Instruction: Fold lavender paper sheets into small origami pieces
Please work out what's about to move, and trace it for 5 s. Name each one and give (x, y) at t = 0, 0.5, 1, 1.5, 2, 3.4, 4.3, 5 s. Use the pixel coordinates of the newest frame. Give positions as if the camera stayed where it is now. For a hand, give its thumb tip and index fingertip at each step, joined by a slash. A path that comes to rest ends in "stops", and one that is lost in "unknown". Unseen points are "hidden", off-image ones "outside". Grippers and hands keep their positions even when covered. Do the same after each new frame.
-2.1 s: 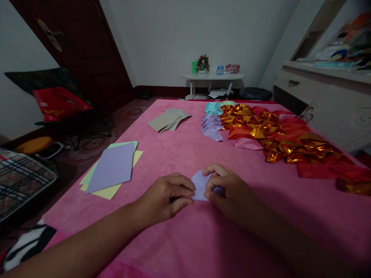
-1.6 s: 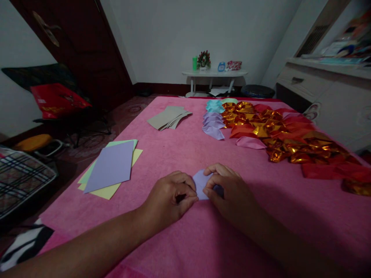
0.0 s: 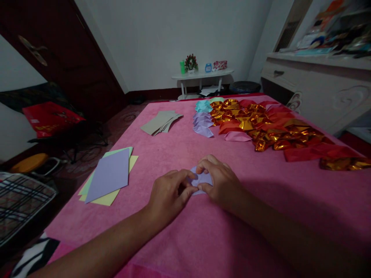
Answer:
folded lavender origami paper: (201, 180) (198, 178) (198, 168) (197, 167) (199, 170) (197, 167) stops
left hand: (198, 189)/(196, 182) (199, 189)/(186, 183) (192, 166)/(186, 170) (191, 164)/(186, 170) (190, 168)/(187, 167) (186, 168)/(189, 168) (191, 168)/(189, 171) (195, 169)/(189, 174)
right hand: (203, 183)/(199, 175) (200, 183)/(194, 160) (204, 163)/(199, 160) (204, 164)/(204, 165) (208, 166)/(207, 169) (210, 166)/(205, 166) (207, 165)/(210, 170) (201, 167)/(208, 170)

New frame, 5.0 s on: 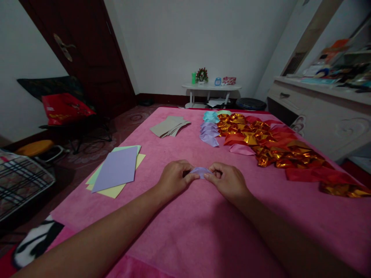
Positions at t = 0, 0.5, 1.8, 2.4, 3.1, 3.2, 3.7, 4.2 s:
folded lavender origami paper: (201, 171) (202, 171) (208, 170) (206, 172) (198, 168) stops
left hand: (200, 175)/(193, 179) (198, 166)/(194, 174) (205, 177)/(205, 164) (205, 175)/(207, 165) (202, 170)/(199, 170) (201, 170)/(199, 169) (201, 170)/(198, 169) (194, 161)/(190, 170)
right hand: (205, 174)/(211, 178) (208, 170)/(208, 180) (214, 161)/(210, 162) (211, 164)/(206, 166) (205, 169)/(201, 172) (206, 169)/(200, 173) (206, 170)/(200, 177) (207, 168)/(207, 186)

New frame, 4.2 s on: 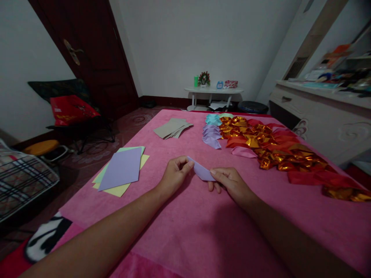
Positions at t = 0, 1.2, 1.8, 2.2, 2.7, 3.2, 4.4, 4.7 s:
folded lavender origami paper: (202, 171) (202, 177) (207, 177) (206, 177) (203, 179) (199, 172) (209, 178) (206, 175)
left hand: (197, 162)/(193, 171) (198, 164)/(197, 170) (205, 171)/(204, 170) (206, 174)/(207, 168) (202, 173)/(203, 169) (194, 173)/(198, 169) (205, 173)/(198, 183) (202, 169)/(197, 181)
right hand: (210, 169)/(209, 187) (205, 179)/(200, 175) (206, 176)/(204, 167) (207, 175)/(208, 167) (206, 176)/(206, 174) (208, 176)/(204, 172) (212, 169)/(214, 177) (210, 169)/(212, 182)

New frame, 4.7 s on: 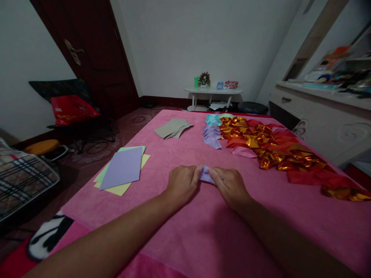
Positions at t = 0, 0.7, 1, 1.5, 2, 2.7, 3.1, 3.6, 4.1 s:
folded lavender origami paper: (206, 175) (206, 170) (205, 168) (205, 161) (204, 155) (197, 158) (205, 155) (202, 158) (204, 161)
left hand: (202, 168)/(197, 181) (198, 162)/(191, 176) (199, 164)/(196, 172) (197, 161)/(199, 161) (195, 154)/(195, 158) (192, 156)/(189, 153) (196, 150)/(200, 151) (201, 155)/(202, 151) (206, 167)/(203, 144)
right hand: (210, 169)/(212, 181) (213, 169)/(217, 181) (213, 167)/(217, 180) (208, 166)/(208, 168) (211, 154)/(212, 154) (203, 165)/(204, 154) (204, 164)/(208, 153) (207, 159)/(206, 153) (214, 157)/(217, 153)

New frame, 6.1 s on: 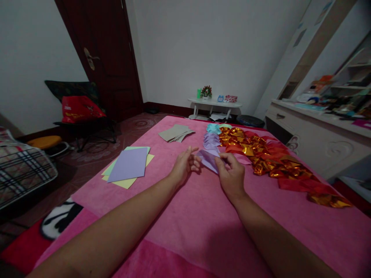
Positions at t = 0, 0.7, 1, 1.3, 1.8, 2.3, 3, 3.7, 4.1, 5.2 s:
folded lavender origami paper: (209, 161) (207, 166) (206, 167) (207, 166) (205, 164) (214, 156) (203, 155) (207, 160) (207, 159) (209, 163)
left hand: (193, 146)/(200, 149) (207, 164)/(208, 156) (206, 162)/(206, 156) (203, 159)/(204, 155) (198, 157)/(196, 156) (198, 148)/(201, 161) (204, 155)/(202, 154) (206, 161)/(204, 157) (200, 154)/(197, 153) (201, 154)/(199, 159)
right hand: (216, 159)/(215, 158) (213, 159)/(216, 156) (212, 159)/(214, 155) (210, 162)/(215, 154) (212, 165)/(211, 163) (229, 163)/(220, 162) (219, 159)/(222, 149) (223, 156)/(223, 152) (223, 157)/(220, 154) (221, 156)/(220, 155)

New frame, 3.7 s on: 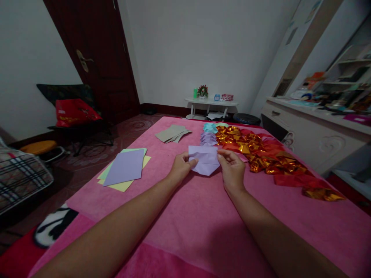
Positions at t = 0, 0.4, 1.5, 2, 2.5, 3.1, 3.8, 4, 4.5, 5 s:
folded lavender origami paper: (203, 160) (203, 159) (206, 162) (202, 162) (198, 160) (197, 162) (195, 161) (197, 158) (197, 162) (205, 162)
left hand: (202, 161)/(200, 157) (196, 154)/(194, 153) (197, 154)/(196, 159) (192, 154)/(192, 149) (191, 154)/(191, 150) (192, 155)/(192, 151) (190, 154)/(191, 150) (189, 155)/(190, 149) (189, 155)/(192, 150) (196, 154)/(199, 160)
right hand: (219, 155)/(219, 151) (219, 156)/(216, 153) (217, 155)/(216, 154) (215, 155)/(214, 151) (207, 165)/(204, 157) (201, 174)/(199, 161) (200, 170)/(202, 165) (205, 164)/(206, 159) (204, 169)/(203, 164) (214, 157)/(218, 157)

